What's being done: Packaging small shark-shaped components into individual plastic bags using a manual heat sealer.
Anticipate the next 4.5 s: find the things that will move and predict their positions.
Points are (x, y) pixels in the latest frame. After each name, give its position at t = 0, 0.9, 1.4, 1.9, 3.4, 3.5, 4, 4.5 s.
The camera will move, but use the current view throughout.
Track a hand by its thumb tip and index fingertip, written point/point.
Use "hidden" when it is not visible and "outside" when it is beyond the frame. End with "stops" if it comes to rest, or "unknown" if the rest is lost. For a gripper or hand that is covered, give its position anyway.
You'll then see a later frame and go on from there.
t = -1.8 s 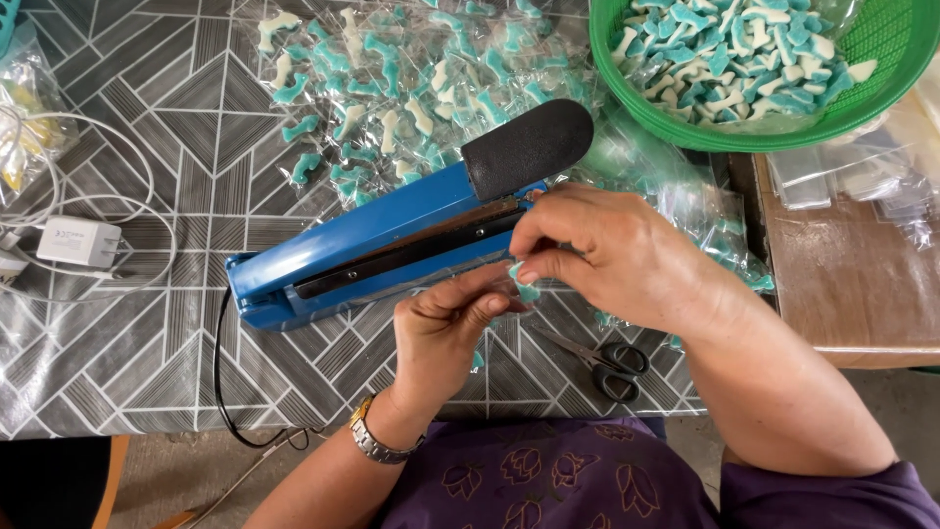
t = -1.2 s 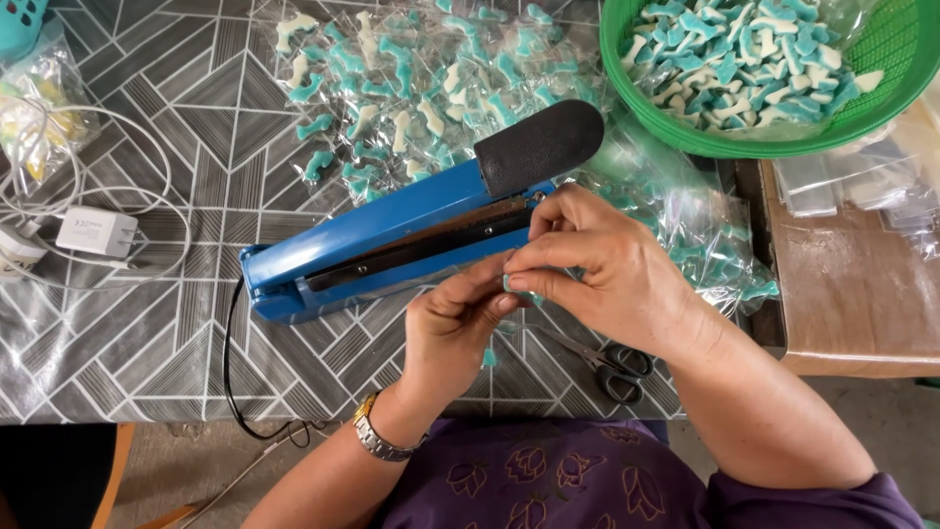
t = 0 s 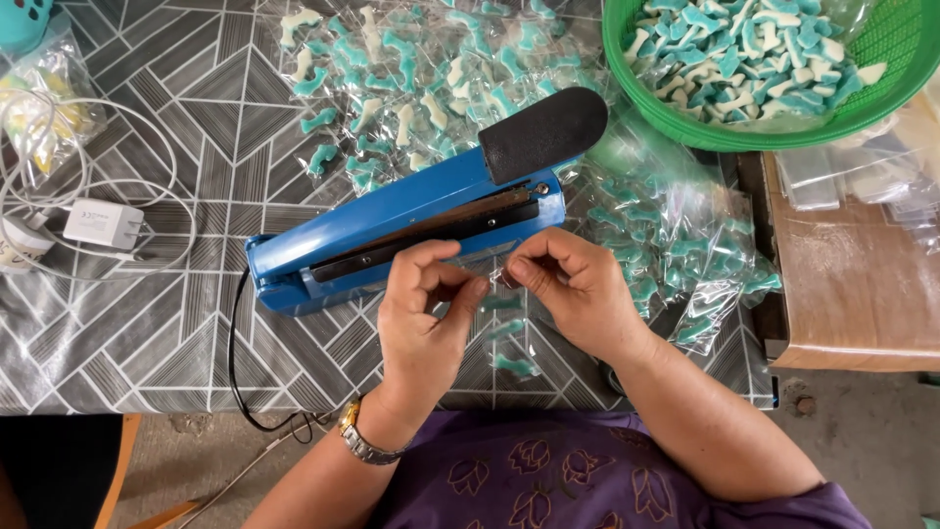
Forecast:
blue heat sealer with black-handled lever: (429, 212) (429, 212) (429, 212) (429, 212) hidden (415, 224) stops
clear plastic bag with three teal sharks: (507, 320) (461, 291) (458, 285) (457, 287) (460, 281) (461, 282) (467, 283) (466, 289)
left hand: (481, 279)/(454, 247) (467, 270)/(468, 268) (452, 256)/(464, 264) (447, 258)/(459, 268) (447, 267)/(473, 278) (447, 266)/(473, 278) (453, 269)/(476, 275) (479, 310)/(491, 272)
right hand: (514, 260)/(508, 268) (491, 223)/(478, 214) (460, 314)/(455, 211) (451, 349)/(428, 241) unknown

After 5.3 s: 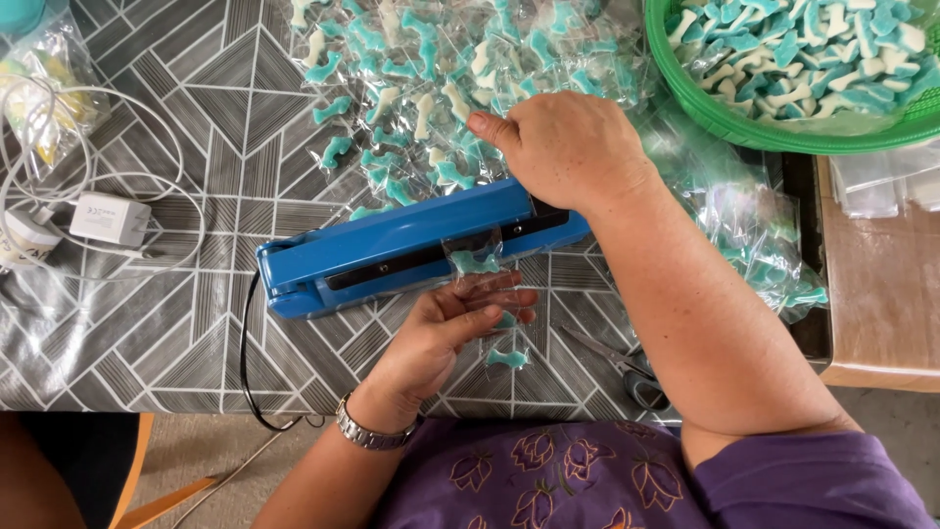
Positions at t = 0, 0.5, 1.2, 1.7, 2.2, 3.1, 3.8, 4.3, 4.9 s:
clear plastic bag with three teal sharks: (491, 298) (491, 298) (491, 298) (494, 300) (487, 305) (479, 305) (493, 284) (594, 332) (611, 9)
left hand: (500, 309)/(518, 280) (501, 308)/(519, 274) (505, 306)/(518, 273) (506, 294)/(522, 275) (500, 296)/(511, 277) (499, 300)/(505, 295) (515, 273)/(514, 245) (563, 392)/(579, 353) (543, 391)/(559, 345)
right hand: (478, 128)/(534, 168) (477, 123)/(533, 170) (492, 115)/(527, 162) (525, 90)/(559, 102) (500, 311)/(504, 212) (457, 325)/(446, 226) (576, 285)/(560, 201) (652, 285)/(639, 273) outside

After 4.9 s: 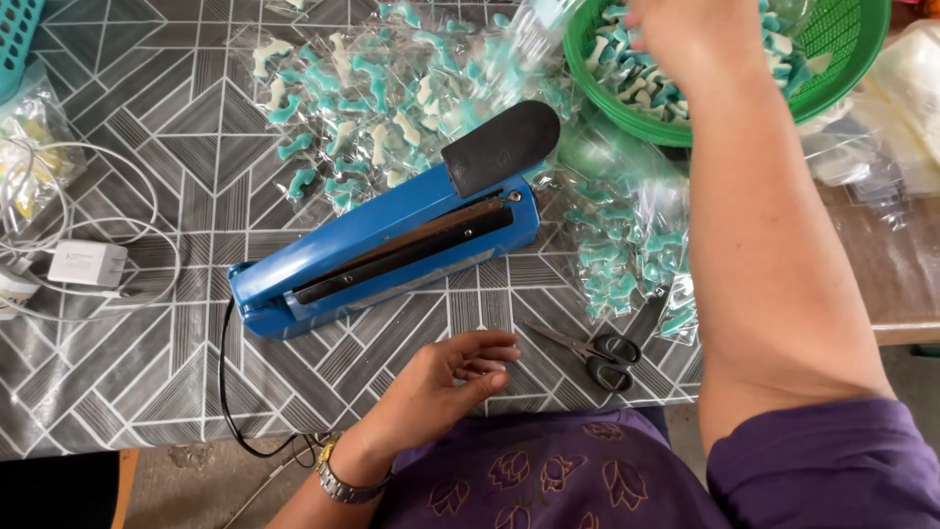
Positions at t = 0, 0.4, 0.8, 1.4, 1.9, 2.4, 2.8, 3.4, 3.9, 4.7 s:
blue heat sealer with black-handled lever: (394, 215) (394, 215) (394, 215) (394, 215) (394, 215) (394, 215) (394, 215) (393, 243) stops
clear plastic bag with one teal shark: hidden (689, 311) (684, 317) (559, 299) (416, 272) (425, 262) stops
left hand: (503, 377)/(516, 336) (509, 355)/(521, 323) (518, 351)/(530, 322) (532, 337)/(533, 301) (433, 282)/(446, 292) (421, 276)/(451, 277) (423, 276)/(455, 268) (428, 276)/(459, 273) (428, 277)/(459, 274) (447, 284)/(463, 299)
right hand: outside (716, 231)/(724, 228) (677, 300)/(707, 307) (566, 258)/(560, 244) (430, 318)/(418, 242) (446, 285)/(450, 250) unknown

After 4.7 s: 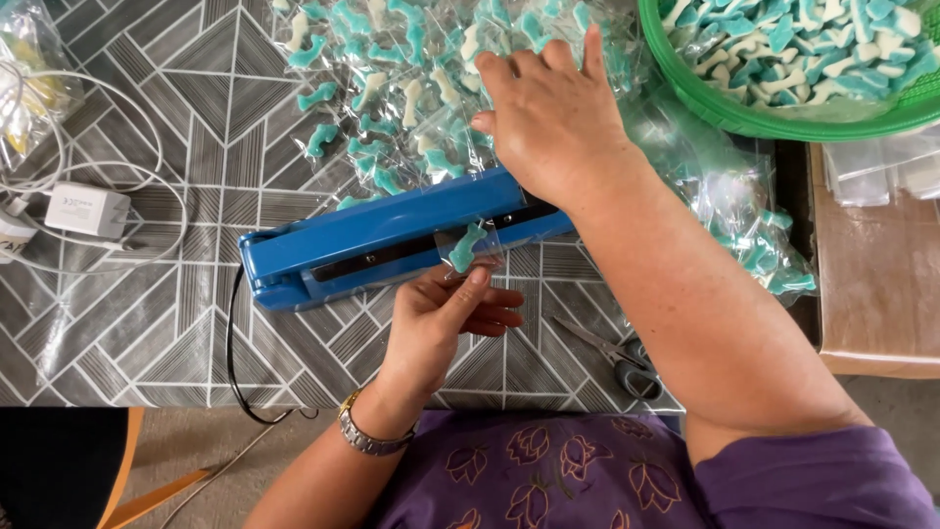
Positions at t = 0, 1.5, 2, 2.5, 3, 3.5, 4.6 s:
blue heat sealer with black-handled lever: (423, 220) (426, 222) (426, 220) (430, 218) (432, 201) stops
left hand: (485, 273)/(499, 288) (478, 261)/(498, 256) (469, 255)/(499, 274) (476, 257)/(502, 255) (473, 259)/(496, 263) (471, 256)/(488, 281) (467, 235)/(492, 246)
right hand: (479, 116)/(480, 59) (487, 117)/(483, 75) (484, 112)/(488, 78) (490, 95)/(497, 87) (640, 206)/(650, 109) (467, 304)/(475, 206) (576, 256)/(542, 206)

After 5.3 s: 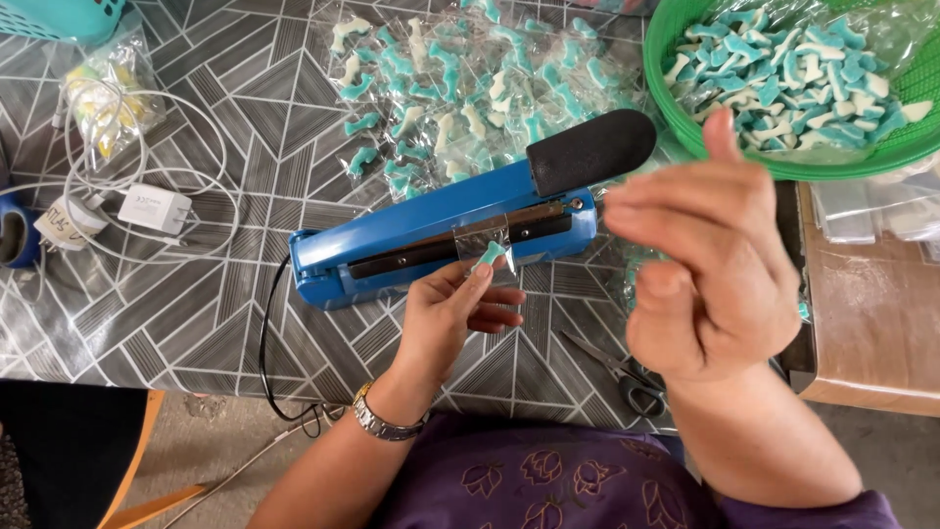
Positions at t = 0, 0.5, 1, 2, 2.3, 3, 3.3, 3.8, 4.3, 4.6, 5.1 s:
blue heat sealer with black-handled lever: (458, 209) (453, 224) (452, 229) (453, 229) (453, 230) (452, 228) (458, 212) stops
left hand: (487, 265)/(508, 264) (490, 276)/(510, 277) (487, 276)/(508, 274) (492, 277)/(508, 272) (491, 276)/(507, 272) (494, 277)/(499, 265) (495, 277)/(500, 263) (496, 279)/(499, 266) (491, 274)/(500, 272) (491, 276)/(498, 285) (491, 270)/(502, 261)
right hand: (655, 277)/(621, 222) (502, 117)/(530, 94) (516, 132)/(525, 105) (518, 132)/(526, 124) (519, 135)/(524, 122) (513, 119)/(532, 145) (570, 105)/(576, 127) (493, 306)/(500, 214) (467, 308)/(475, 225) (459, 309)/(460, 233) (532, 261)/(518, 230)

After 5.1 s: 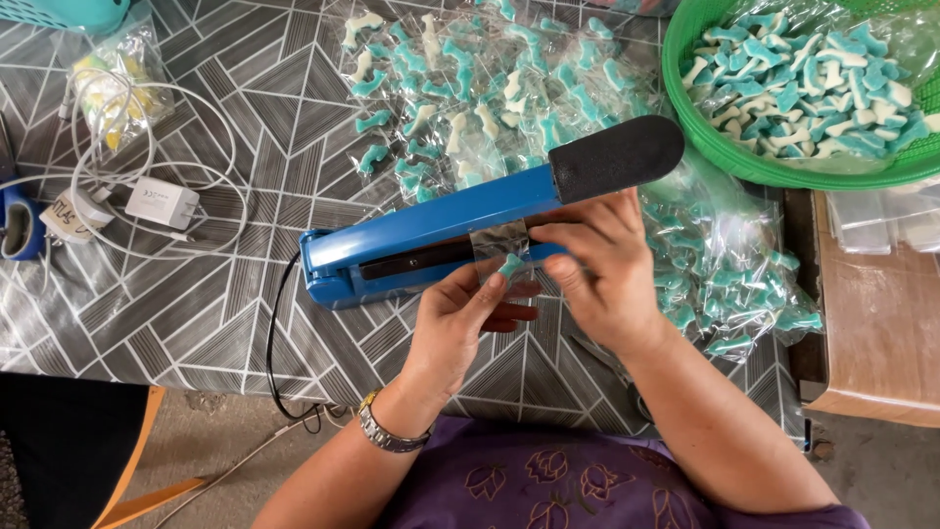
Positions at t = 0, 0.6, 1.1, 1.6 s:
clear plastic bag with one teal shark: (505, 260) (506, 247) (507, 248) (514, 277)
left hand: (505, 273)/(514, 264) (512, 267)/(510, 233) (512, 269)/(500, 226) (533, 331)/(514, 261)
right hand: (549, 266)/(533, 233) (586, 255)/(567, 230) (580, 257)/(563, 235) (533, 293)/(529, 295)

